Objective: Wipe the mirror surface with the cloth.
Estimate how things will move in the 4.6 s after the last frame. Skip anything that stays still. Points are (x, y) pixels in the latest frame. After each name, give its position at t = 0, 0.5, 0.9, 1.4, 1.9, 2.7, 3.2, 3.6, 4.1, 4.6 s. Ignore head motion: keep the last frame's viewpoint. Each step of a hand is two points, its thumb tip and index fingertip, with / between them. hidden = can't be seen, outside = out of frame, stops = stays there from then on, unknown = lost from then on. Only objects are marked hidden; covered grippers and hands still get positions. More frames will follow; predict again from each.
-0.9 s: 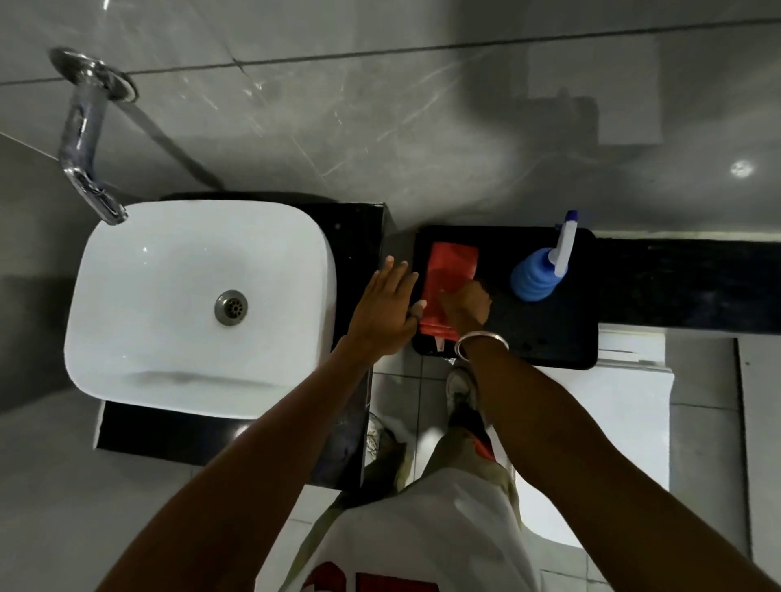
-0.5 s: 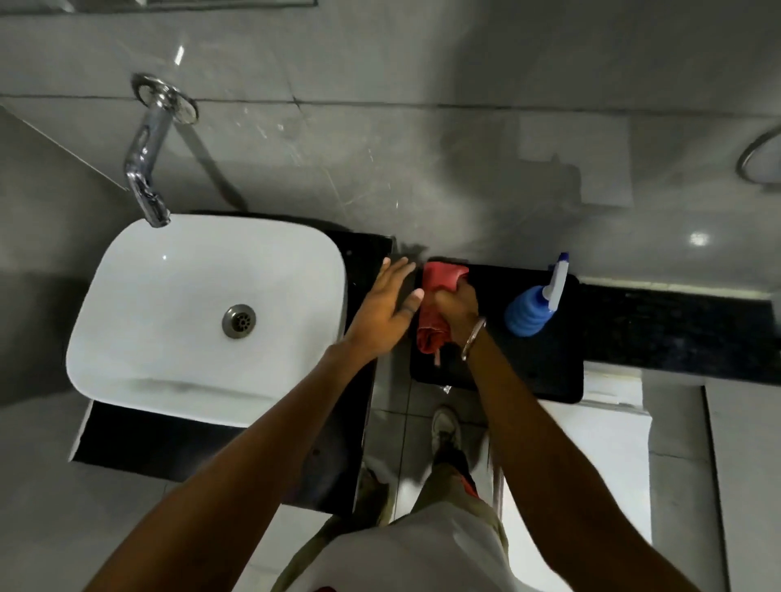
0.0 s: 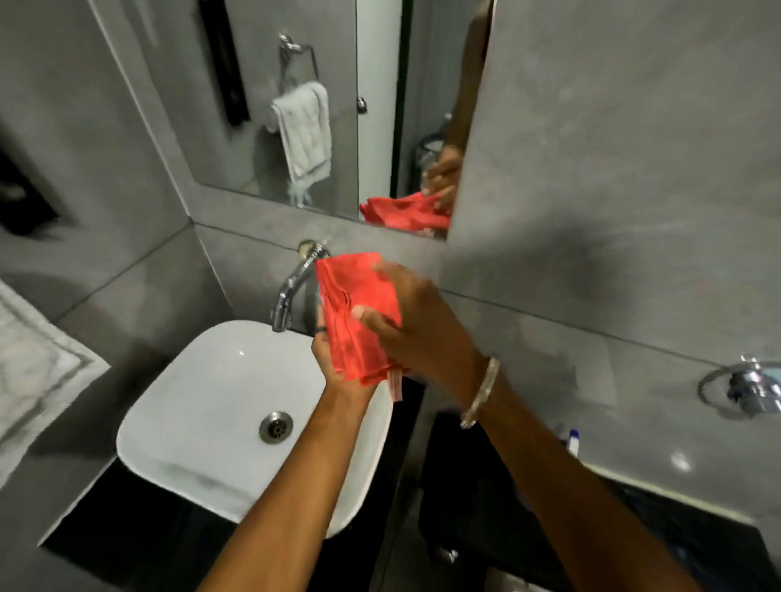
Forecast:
red cloth: (360, 317) outside hidden outside outside outside (435, 182) outside outside outside
left hand: (342, 294)/(376, 281) outside unknown
right hand: (360, 314)/(376, 271) outside outside outside outside outside (504, 129)/(533, 60) outside unknown

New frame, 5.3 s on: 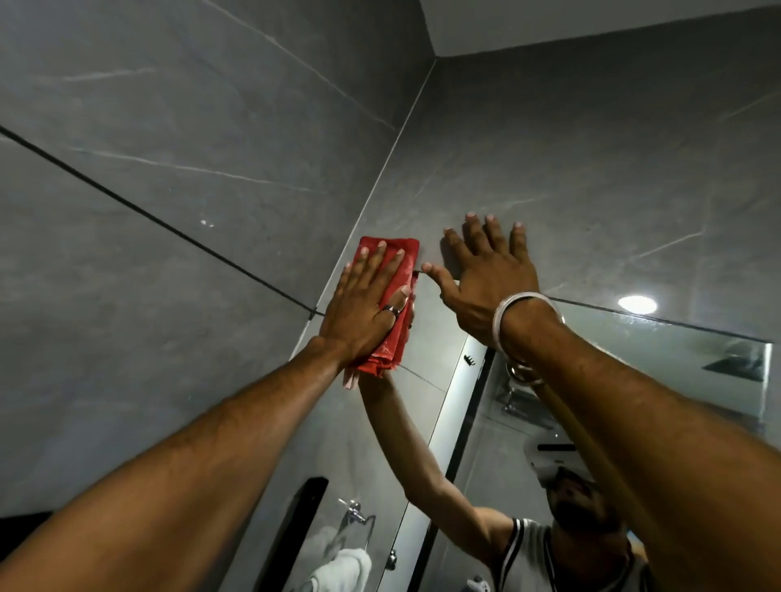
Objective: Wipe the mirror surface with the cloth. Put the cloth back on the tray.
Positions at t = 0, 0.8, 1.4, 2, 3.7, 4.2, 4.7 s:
red cloth: (383, 303) (255, 568) outside outside outside hidden hidden
left hand: (402, 295)/(393, 251) (288, 570)/(278, 504) outside outside outside unknown
right hand: (428, 264)/(450, 225) outside/(332, 527) outside outside outside unknown

